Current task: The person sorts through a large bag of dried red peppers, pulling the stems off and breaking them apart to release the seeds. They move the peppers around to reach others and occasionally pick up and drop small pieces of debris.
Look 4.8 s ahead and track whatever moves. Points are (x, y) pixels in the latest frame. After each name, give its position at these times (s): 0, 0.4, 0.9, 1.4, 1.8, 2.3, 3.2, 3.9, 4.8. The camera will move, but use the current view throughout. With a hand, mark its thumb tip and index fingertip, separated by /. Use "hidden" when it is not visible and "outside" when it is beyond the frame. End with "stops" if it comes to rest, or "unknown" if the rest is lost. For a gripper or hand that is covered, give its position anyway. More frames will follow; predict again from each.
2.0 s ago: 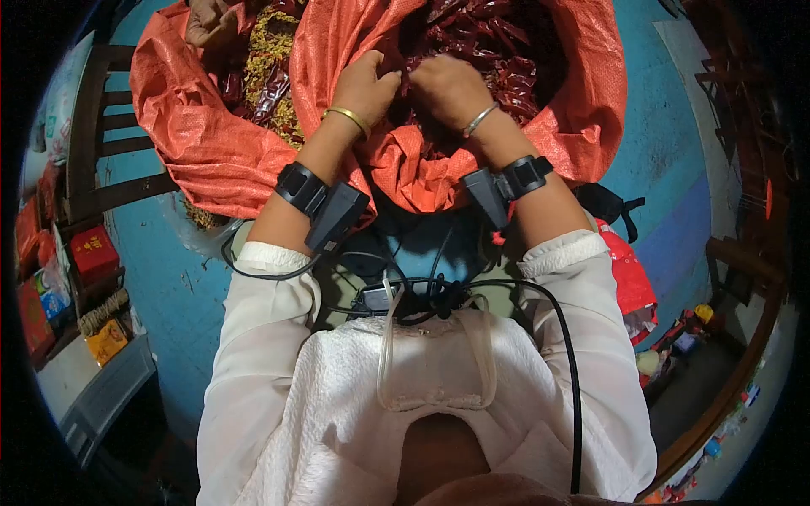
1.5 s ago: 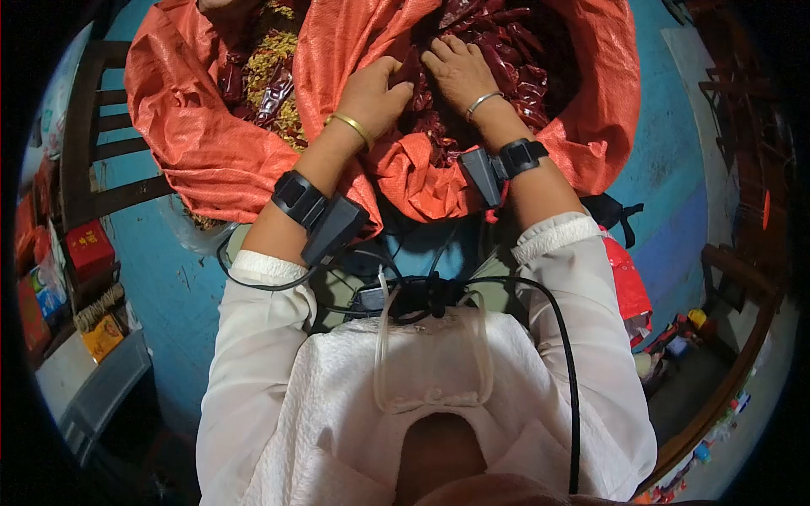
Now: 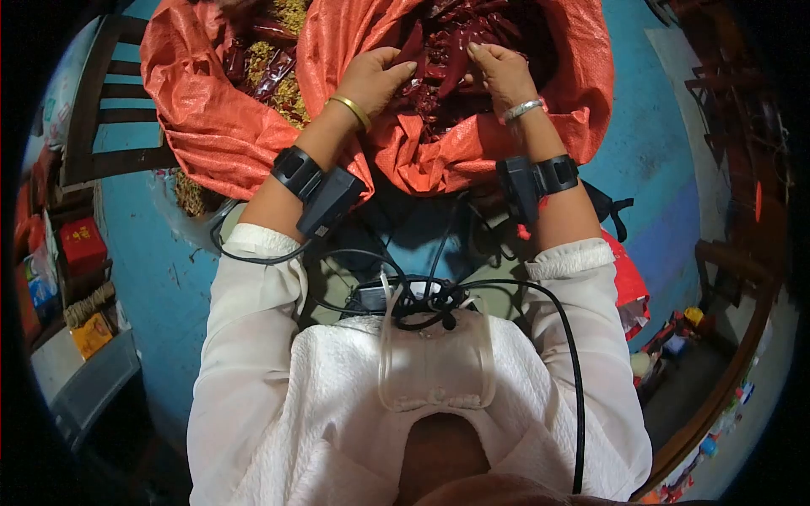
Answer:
dried red pepper: (410, 46) (380, 27) (347, 37) (321, 46) (321, 46) (321, 46) hidden hidden hidden
dried red pepper: (453, 63) (437, 75) (426, 73) (437, 53) (429, 53) (424, 53) (317, 28) (303, 29) hidden
left hand: (418, 67)/(417, 68) (377, 23)/(381, 21) (279, 17)/(272, 16) (396, 45)/(384, 14) (413, 53)/(392, 26) (434, 64)/(420, 49) (312, 20)/(330, 29) (298, 24)/(315, 35) (258, 28)/(305, 13)
right hand: (470, 44)/(466, 59) (449, 81)/(455, 78) (439, 72)/(444, 70) (451, 39)/(450, 42) (443, 40)/(440, 45) (447, 42)/(443, 49) (461, 104)/(455, 80) (463, 73)/(468, 53) (473, 86)/(475, 75)

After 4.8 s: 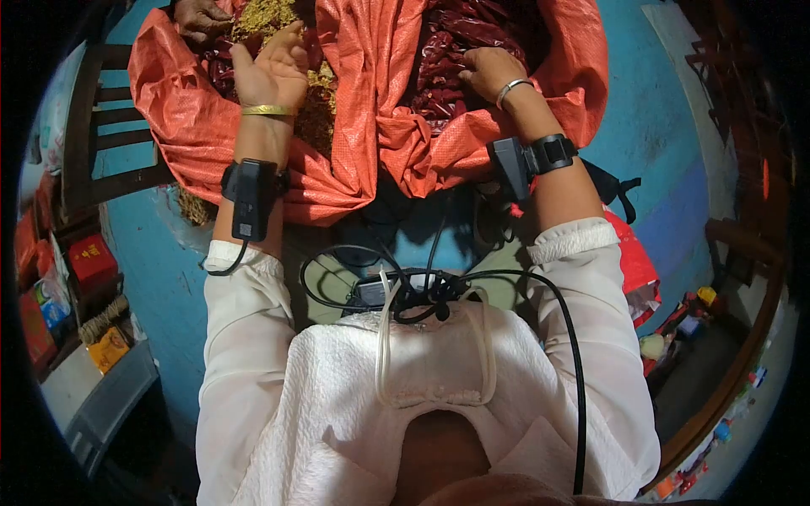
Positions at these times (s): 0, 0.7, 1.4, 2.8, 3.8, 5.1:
dried red pepper: hidden (444, 67) (421, 62) (261, 35) hidden hidden
left hand: (238, 39)/(283, 19) (435, 71)/(439, 35) (418, 45)/(423, 54) (262, 42)/(284, 49) (233, 178)/(232, 180) (310, 112)/(312, 102)
right hand: (464, 74)/(465, 63) (455, 66)/(448, 58) (443, 65)/(436, 35) (417, 23)/(415, 14) (307, 116)/(306, 102) (352, 63)/(351, 69)

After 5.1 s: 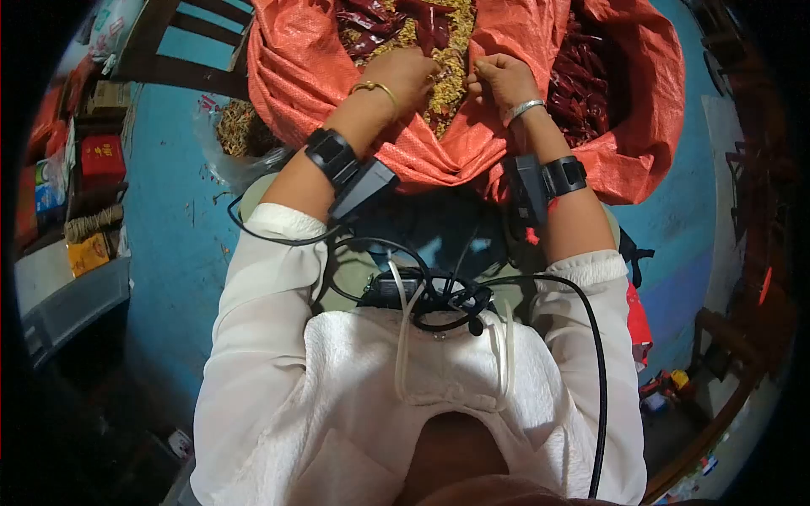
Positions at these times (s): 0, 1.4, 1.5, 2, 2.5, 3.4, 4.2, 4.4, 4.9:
small bits of pepper stem: hidden hidden hidden hidden hidden (438, 56) (416, 51) (415, 52) (424, 56)
left hand: (423, 85)/(426, 77) (413, 83)/(408, 77) (413, 82)/(406, 76) (401, 85)/(398, 84) (421, 69)/(418, 70) (432, 60)/(433, 54) (410, 45)/(413, 46) (412, 49)/(415, 50) (421, 54)/(421, 54)
right hand: (478, 59)/(474, 64) (471, 85)/(467, 81) (469, 70)/(464, 63) (458, 54)/(462, 49) (468, 48)/(466, 49) (440, 56)/(438, 59) (450, 81)/(454, 72) (450, 71)/(455, 65) (453, 79)/(457, 74)

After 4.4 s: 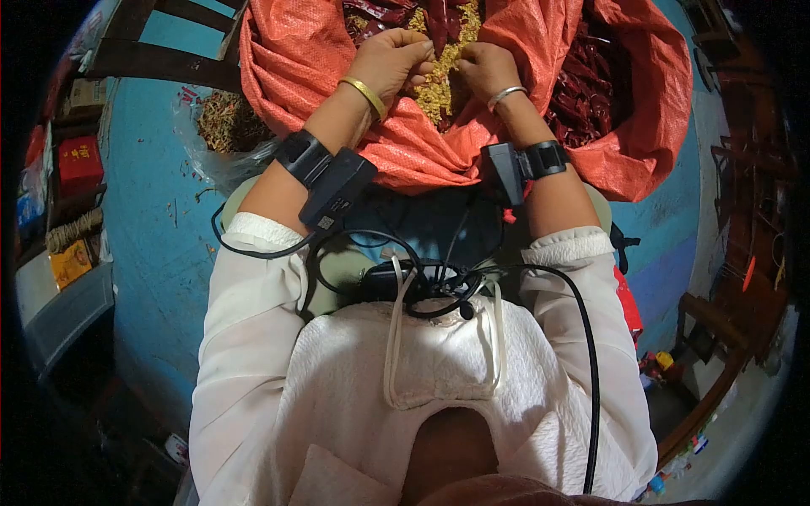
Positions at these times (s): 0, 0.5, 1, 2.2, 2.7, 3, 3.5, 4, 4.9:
small bits of pepper stem: (432, 46) (439, 50) (442, 58) (224, 63) hidden hidden hidden hidden hidden
left hand: (430, 42)/(431, 43) (436, 47)/(435, 47) (436, 48)/(435, 49) (216, 61)/(217, 58) (231, 57)/(227, 54) (399, 62)/(402, 42) (374, 53)/(364, 43) (381, 63)/(370, 54) (387, 31)/(384, 10)
right hand: (459, 64)/(463, 58) (460, 73)/(464, 67) (453, 50)/(445, 50) (434, 58)/(430, 50) (417, 65)/(416, 48) (421, 66)/(416, 49) (382, 22)/outside (450, 35)/(444, 29) (402, 29)/(404, 31)

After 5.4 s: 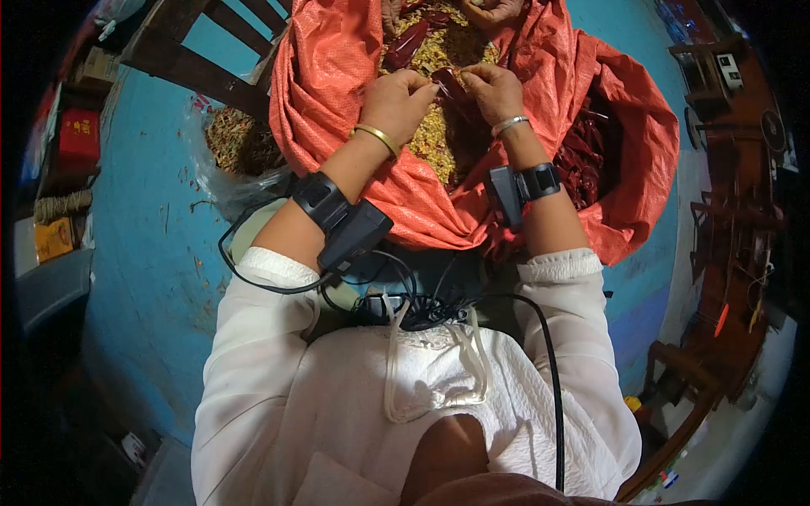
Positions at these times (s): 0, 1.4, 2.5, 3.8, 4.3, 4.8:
small bits of pepper stem: (438, 86) (444, 91) (445, 90) (431, 81) (421, 101) (245, 120)
left hand: (432, 86)/(425, 93) (443, 84)/(450, 86) (437, 85)/(443, 90) (422, 81)/(427, 81) (421, 97)/(426, 97) (246, 119)/(249, 119)
right hand: (462, 76)/(462, 74) (454, 94)/(442, 93) (450, 94)/(448, 95) (451, 74)/(451, 76) (427, 113)/(425, 103) (442, 95)/(439, 86)

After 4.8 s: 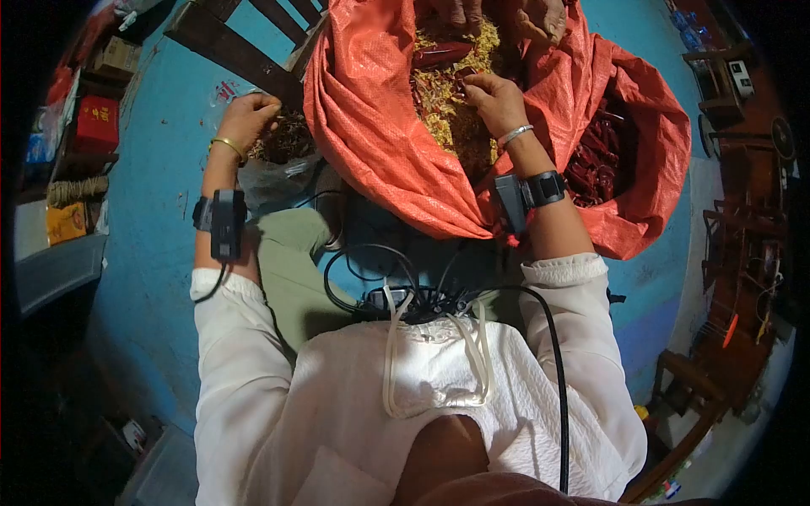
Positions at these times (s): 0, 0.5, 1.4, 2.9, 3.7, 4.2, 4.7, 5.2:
left hand: (279, 102)/(282, 104) (436, 101)/(440, 87) (398, 62)/(373, 48) (479, 101)/(482, 94) (305, 81)/(315, 82) (397, 93)/(402, 76) (440, 80)/(449, 74) (423, 80)/(418, 74)
right hand: (468, 90)/(465, 81) (401, 95)/(395, 82) (423, 79)/(418, 74) (488, 94)/(474, 105) (476, 113)/(483, 103) (449, 95)/(454, 73) (484, 152)/(487, 144) (471, 130)/(474, 122)

